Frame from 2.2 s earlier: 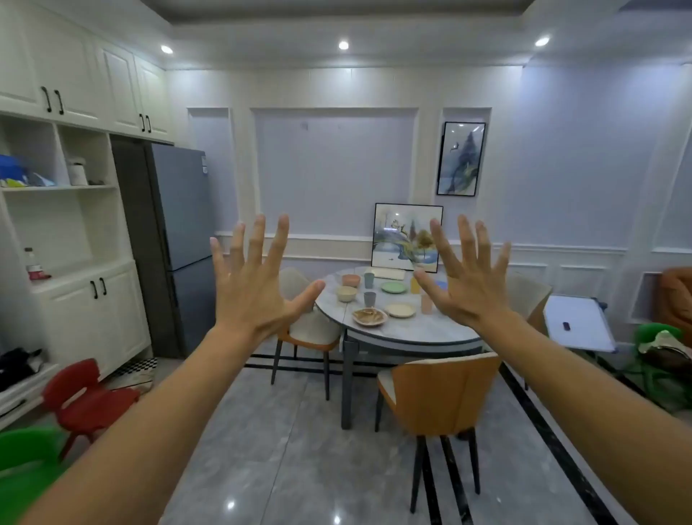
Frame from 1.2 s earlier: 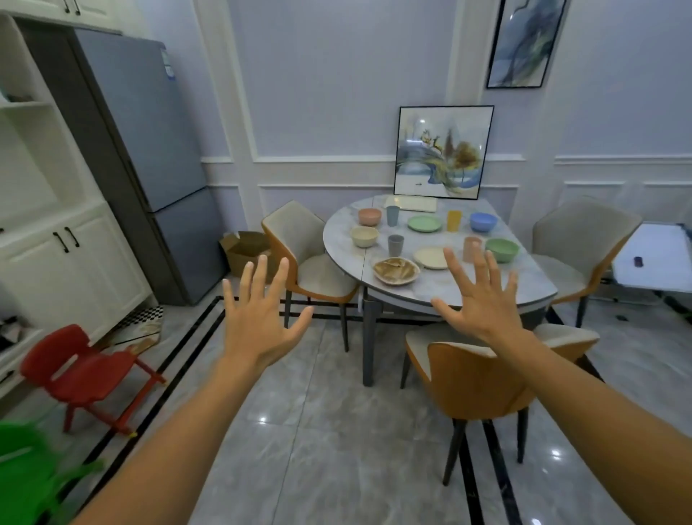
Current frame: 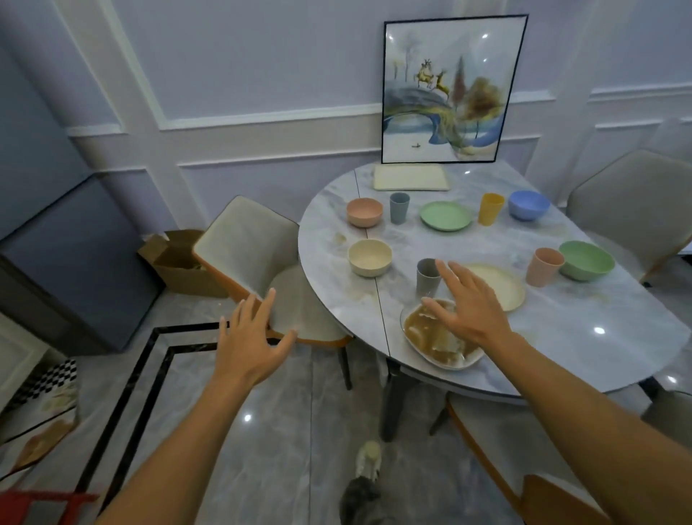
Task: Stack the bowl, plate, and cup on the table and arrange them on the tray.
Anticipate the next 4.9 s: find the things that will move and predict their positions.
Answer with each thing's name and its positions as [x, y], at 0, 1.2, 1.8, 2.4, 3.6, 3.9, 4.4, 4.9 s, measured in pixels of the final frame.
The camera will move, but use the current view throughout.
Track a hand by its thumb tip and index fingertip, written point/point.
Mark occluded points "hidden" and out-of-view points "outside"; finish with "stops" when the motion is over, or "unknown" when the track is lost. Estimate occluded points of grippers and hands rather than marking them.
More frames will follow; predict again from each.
beige bowl: [370, 258] [370, 258] [364, 218] [361, 193] [367, 194] stops
grey cup: [428, 277] [428, 277] [428, 277] [428, 277] [428, 277] [428, 277] [428, 252] [410, 185]
left hand: [295, 326]/[270, 288] [338, 227]/[344, 245] [338, 194]/[352, 207] [343, 170]/[352, 186] [367, 196]/[366, 194] [381, 210]/[380, 210] [380, 216]/[381, 204] [378, 213]/[376, 187]
right hand: [424, 298]/[438, 260] [404, 235]/[390, 251] [389, 203]/[379, 214] [379, 183]/[374, 193] [416, 218]/[419, 223] [408, 259]/[429, 245] [416, 253]/[425, 238] [405, 191]/[415, 175]

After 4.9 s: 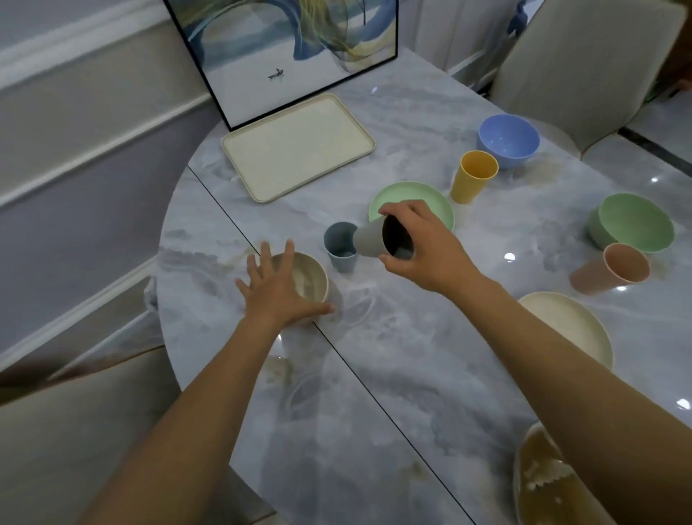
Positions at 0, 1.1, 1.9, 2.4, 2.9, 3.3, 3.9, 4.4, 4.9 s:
beige bowl: [303, 278] [303, 278] [240, 207] [216, 131] [244, 126] [251, 126] stops
pink bowl: hidden hidden [272, 229] [238, 153] [247, 153] stops
grey cup: [382, 238] [338, 240] [329, 211] [282, 140] [270, 148] [284, 152] [270, 147] stops
blue-grey cup: [341, 246] hidden [328, 235] [277, 165] [279, 178] [292, 185] [280, 172] stops
left hand: [336, 307]/[287, 238] [326, 293]/[272, 236] [216, 236]/[216, 216] [209, 161]/[208, 155] [235, 146]/[231, 146] [236, 155]/[236, 153] [320, 245]/[327, 242] [458, 292]/[463, 295] [517, 301]/[506, 312]
right hand: [381, 259]/[381, 213] [335, 260]/[321, 226] [323, 231]/[316, 195] [271, 162]/[280, 123] [261, 168]/[266, 137] [269, 172]/[284, 133] [445, 241]/[432, 242] [645, 304]/[604, 298] [664, 339]/[613, 345]

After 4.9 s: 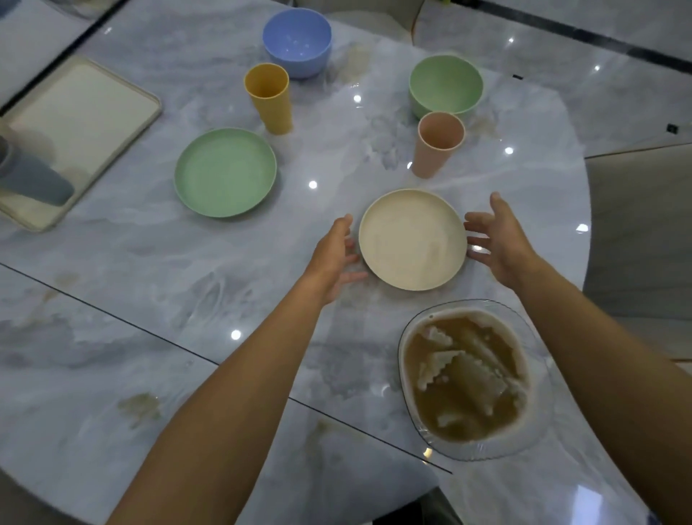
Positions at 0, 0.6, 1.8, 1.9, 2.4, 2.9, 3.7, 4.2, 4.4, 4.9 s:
beige plate: [412, 239] [373, 222] [221, 168] [224, 172] [232, 173] [183, 157] [66, 104] [74, 112] stops
green plate: [225, 172] [225, 172] hidden hidden [243, 216] [203, 201] [90, 142] [99, 145] stops
left hand: [351, 219]/[356, 233] [315, 212]/[330, 218] [147, 160]/[182, 177] [145, 161]/[183, 180] [192, 229]/[145, 189] [194, 240]/[133, 192] [194, 236]/[135, 192] [193, 236]/[136, 192] [193, 235]/[137, 193] [223, 213]/[169, 184]
right hand: [492, 195]/[463, 219] [430, 173]/[411, 199] [244, 82]/[266, 129] [244, 93]/[271, 138] [267, 173]/[275, 164] [231, 164]/[231, 161] [104, 105]/[120, 104] [143, 107]/[149, 113] [186, 123]/[209, 117] [348, 137]/[372, 89]

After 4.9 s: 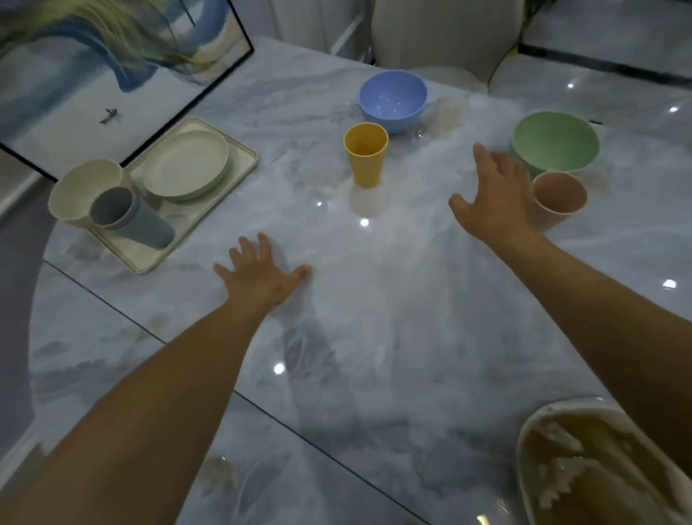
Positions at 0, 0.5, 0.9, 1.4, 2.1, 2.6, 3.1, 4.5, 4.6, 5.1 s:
pink cup: [555, 199] [537, 191] [418, 103] [358, 145] [221, 147] [54, 162] [91, 204] [101, 195] stops
yellow cup: [367, 153] [367, 153] [367, 153] [367, 153] [226, 180] [69, 197] [101, 220] [121, 210] stops
green bowl: [555, 143] [555, 143] [555, 143] [555, 143] [555, 143] [555, 143] [555, 143] [555, 143] [558, 143] [473, 79]
left hand: [312, 267]/[261, 235] [375, 266]/[321, 237] [382, 276]/[320, 235] [380, 275]/[319, 234] [280, 286]/[236, 253] [268, 295]/[224, 260] [267, 294]/[223, 259] [305, 261]/[229, 261] stops
right hand: [454, 197]/[482, 149] [520, 197]/[535, 177] [399, 111]/[414, 68] [347, 167]/[353, 136] [224, 184]/[217, 137] [75, 197]/[43, 149] [99, 232]/[78, 197] [497, 175]/[519, 138] [508, 174]/[518, 148] [461, 126]/[449, 111]

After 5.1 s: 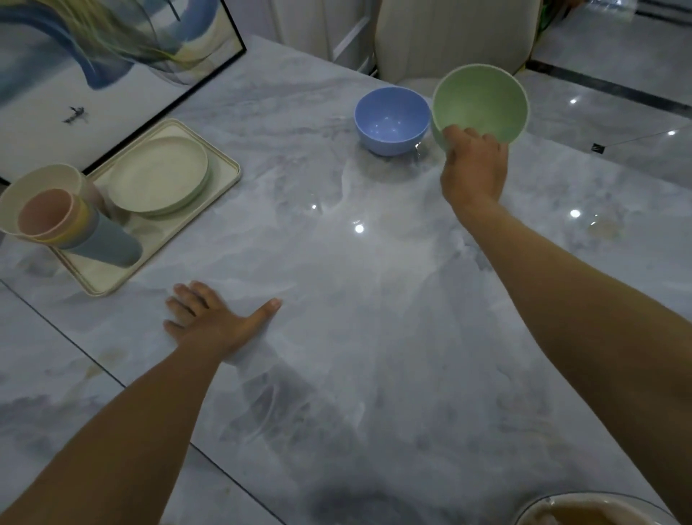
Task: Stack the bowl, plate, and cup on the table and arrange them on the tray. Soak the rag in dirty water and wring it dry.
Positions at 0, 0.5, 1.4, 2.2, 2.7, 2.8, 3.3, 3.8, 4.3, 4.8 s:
green bowl: [480, 106] [397, 102] [274, 82] outside outside [14, 191] stops
blue bowl: [393, 120] [393, 120] [255, 121] [10, 191] [21, 226] [18, 231] stops
left hand: [282, 297]/[196, 285] [280, 296]/[195, 283] [275, 303]/[190, 284] [277, 326]/[188, 283] [276, 327]/[188, 283] [278, 327]/[189, 282] [277, 324]/[190, 282] [280, 323]/[210, 295] [360, 433]/[364, 413] outside
right hand: [464, 159]/[451, 141] [399, 139]/[387, 135] [285, 128]/[283, 125] [51, 174]/[41, 166] [68, 186]/[36, 177] [80, 173]/[33, 156] [237, 208]/[231, 190] [405, 311]/[388, 301] [567, 475]/[550, 458] outside

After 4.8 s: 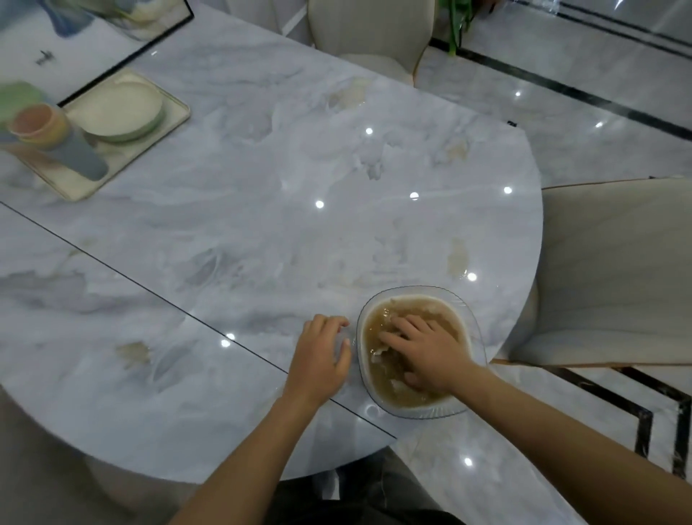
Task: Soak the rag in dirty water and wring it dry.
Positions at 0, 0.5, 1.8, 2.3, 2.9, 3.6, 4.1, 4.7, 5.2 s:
beige rag: [402, 355] [402, 346] [450, 362] [485, 366] [453, 338] [416, 346] [417, 347] [425, 343] [441, 368]
left hand: [347, 340]/[347, 325] [363, 390]/[362, 366] [409, 355]/[416, 348] [422, 341]/[439, 335] [441, 352]/[422, 347] [416, 355]/[413, 349] [409, 359]/[405, 354] [385, 365]/[389, 357] [404, 362]/[411, 348]
right hand: [406, 378]/[381, 335] [409, 347]/[392, 328] [447, 323]/[442, 329] [471, 293]/[474, 311] [434, 295]/[436, 308] [432, 339]/[427, 345] [430, 341]/[406, 338] [427, 299]/[429, 306] [422, 349]/[431, 355]

